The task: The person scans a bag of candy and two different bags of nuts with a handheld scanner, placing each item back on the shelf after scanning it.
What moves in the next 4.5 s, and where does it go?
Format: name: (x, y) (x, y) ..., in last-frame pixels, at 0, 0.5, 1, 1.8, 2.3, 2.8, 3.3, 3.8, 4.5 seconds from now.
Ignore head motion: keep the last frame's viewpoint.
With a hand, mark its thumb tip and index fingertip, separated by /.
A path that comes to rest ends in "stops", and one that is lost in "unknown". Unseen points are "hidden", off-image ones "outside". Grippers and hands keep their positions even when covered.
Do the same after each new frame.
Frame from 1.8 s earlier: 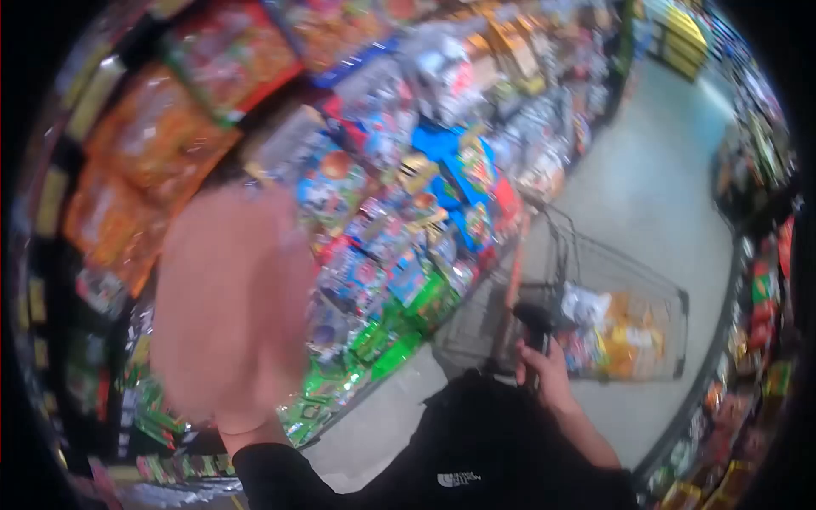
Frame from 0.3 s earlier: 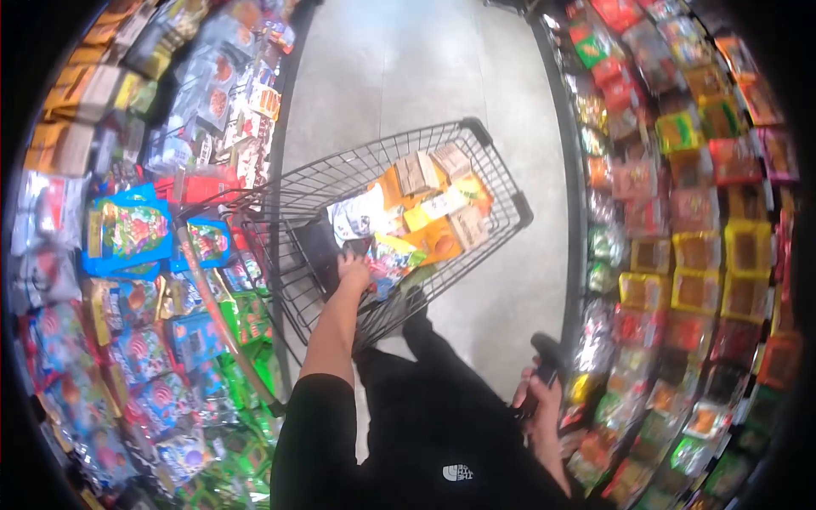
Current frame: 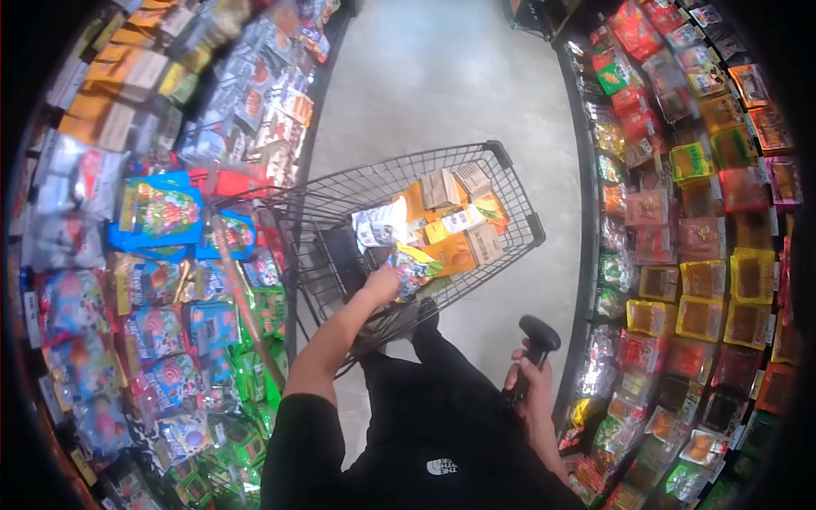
black handheld barcode scanner: (535, 344) (388, 308) (329, 411) (298, 444) (286, 450) (287, 447) (241, 460) (227, 449) (218, 443)
red and blue candy pouch: (409, 272) (315, 405) (210, 397) (159, 434) (156, 483) (166, 454) (151, 490) (127, 467) (127, 465)
left hand: (390, 290)/(393, 281) (313, 389)/(295, 389) (193, 367)/(193, 346) (146, 384)/(155, 325) (147, 421)/(134, 404) (161, 410)/(167, 418) (133, 500)/(130, 500) (116, 483)/(111, 482) (120, 498)/(114, 500)
right hand: (524, 360)/(526, 343) (389, 326)/(380, 312) (347, 456)/(340, 436) (330, 478)/(320, 462) (320, 482)/(312, 467) (321, 477)/(309, 463) (272, 487)/(264, 477) (253, 477)/(244, 463) (242, 471)/(233, 453)

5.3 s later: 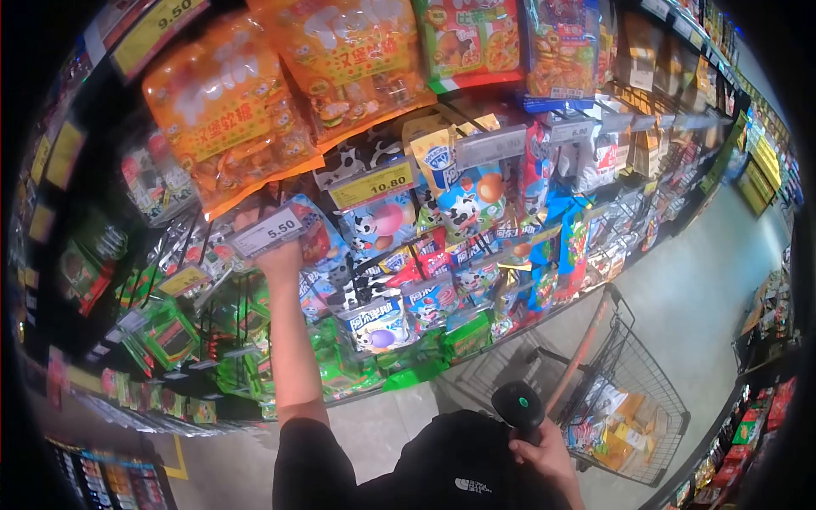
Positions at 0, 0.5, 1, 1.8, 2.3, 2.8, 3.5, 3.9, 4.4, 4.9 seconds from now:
black handheld barcode scanner: (519, 409) (527, 410) (521, 410) (525, 410) (551, 413) (628, 458) outside (670, 478) (684, 418) hidden
red and blue candy pouch: (312, 237) (325, 250) (329, 253) hidden hidden hidden hidden hidden hidden hidden
yellow Alpenliebe lollipop bag: (584, 433) (584, 433) (584, 433) (584, 433) (584, 433) (584, 433) (587, 444) (650, 418) (634, 406) (656, 426)
left hand: (285, 213)/(276, 213) (271, 216)/(268, 208) (249, 219)/(262, 203) (268, 189)/(265, 179) (328, 270)/(321, 261) (627, 391)/(621, 393) (587, 435)/(592, 429) (651, 411)/(643, 404) (615, 433)/(605, 423) (627, 463)/(650, 453)
right hand: (509, 444)/(516, 427) (515, 446)/(521, 425) (510, 446)/(516, 425) (518, 447)/(521, 419) (538, 447)/(546, 421) (611, 480)/(616, 468) outside (664, 485)/(661, 481) (683, 427)/(670, 422) (669, 405)/(656, 401)

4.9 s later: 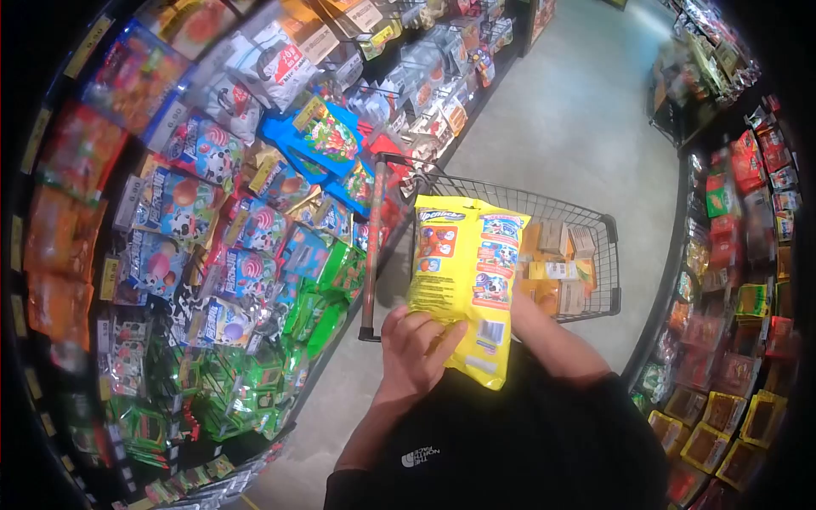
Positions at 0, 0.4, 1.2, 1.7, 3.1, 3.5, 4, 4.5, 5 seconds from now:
black handheld barcode scanner: hidden hidden hidden (471, 236) (390, 353) (410, 327) (402, 296) (425, 310) (442, 320)
yellow Alpenliebe lollipop bag: (465, 283) (475, 277) (474, 296) (365, 302) (275, 336) (239, 393) (252, 379) (415, 362) (395, 340)
left hand: (445, 346)/(460, 326) (431, 339)/(427, 327) (380, 334)/(415, 317) (369, 323)/(357, 295) (285, 354)/(273, 344) (251, 380)/(252, 348) (290, 363)/(305, 337) (394, 359)/(408, 341) (400, 395)/(364, 343)
right hand: (481, 244)/(463, 248) (494, 242)/(478, 244) (524, 250)/(510, 249) (478, 240)/(463, 242) (411, 390)/(403, 374) (437, 370)/(410, 334) (421, 325)/(403, 306) (433, 278)/(403, 290) (421, 287)/(410, 289)

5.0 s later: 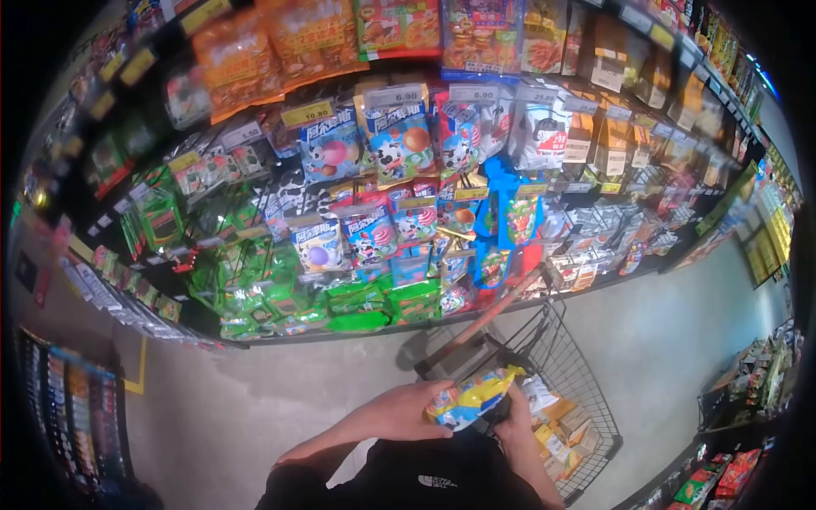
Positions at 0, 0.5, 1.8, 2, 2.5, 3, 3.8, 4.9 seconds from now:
black handheld barcode scanner: (495, 411) (482, 399) (466, 335) (464, 338) (444, 338) (420, 362) (411, 389) (445, 385)
yellow Alpenliebe lollipop bag: (472, 398) (446, 382) (365, 284) (370, 287) (356, 317) (355, 307) (341, 312) (385, 340)
left hand: (446, 437)/(451, 381) (423, 405)/(411, 372) (360, 291)/(361, 284) (364, 293)/(367, 287) (351, 325)/(354, 316) (349, 317)/(351, 310) (332, 327)/(335, 315) (362, 332)/(374, 334)
right hand: (506, 379)/(494, 373) (489, 370)/(482, 369) (483, 349)/(453, 337) (478, 353)/(454, 337) (453, 360)/(435, 342) (426, 385)/(417, 370) (421, 417)/(412, 396) (455, 414)/(444, 392)

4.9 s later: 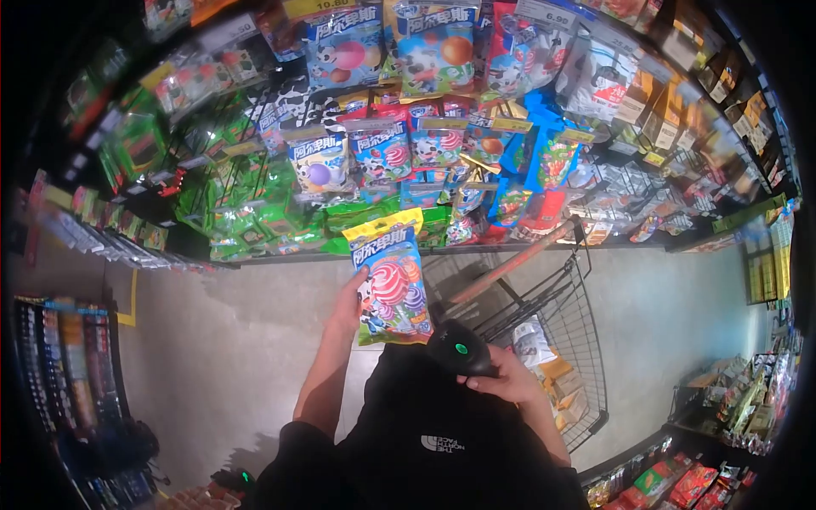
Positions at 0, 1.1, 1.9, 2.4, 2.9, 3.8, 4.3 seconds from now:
black handheld barcode scanner: (460, 351) (466, 332) (449, 326) (449, 331) (443, 338) (414, 326) (417, 325)
yellow Alpenliebe lollipop bag: (390, 278) (446, 150) (442, 159) (442, 164) (447, 165) (352, 144) (338, 68)
left hand: (365, 268)/(378, 270) (434, 159)/(428, 145) (436, 166)/(418, 153) (433, 170)/(410, 162) (433, 171)/(418, 168) (323, 145)/(330, 147) (311, 69)/(314, 82)
right hand: (467, 386)/(458, 359) (461, 366)/(462, 346) (444, 359)/(446, 339) (440, 367)/(444, 344) (438, 370)/(439, 350) (417, 359)/(417, 337) (417, 362)/(417, 344)

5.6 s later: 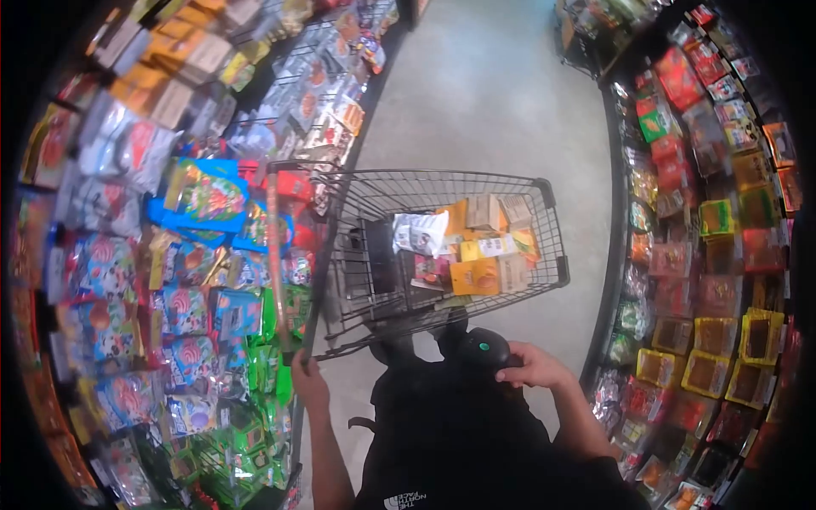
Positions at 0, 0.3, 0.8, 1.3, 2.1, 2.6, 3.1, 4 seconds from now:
black handheld barcode scanner: (486, 351) (524, 331) (556, 340) (566, 360) (530, 267) (523, 272) (527, 282) (492, 251)
wire shopping cart: (427, 255) (427, 235) (428, 203) stops
orange and beige almond bag: (487, 275) (487, 275) (487, 275) (477, 262) (488, 293) (456, 294) (383, 312) (262, 302)
left hand: (310, 359)/(300, 349) (290, 329)/(287, 324) (448, 268)/(441, 252) (467, 267)/(463, 259) (452, 306)/(444, 286) (452, 313)/(447, 291) (383, 309)/(444, 309) (274, 296)/(315, 259)
right hand: (498, 378)/(488, 358) (534, 356)/(524, 340) (562, 366)/(559, 357) (566, 383)/(563, 374) (522, 281)/(497, 266) (524, 287)/(506, 277) (534, 300)/(510, 288) (505, 268)/(481, 261)

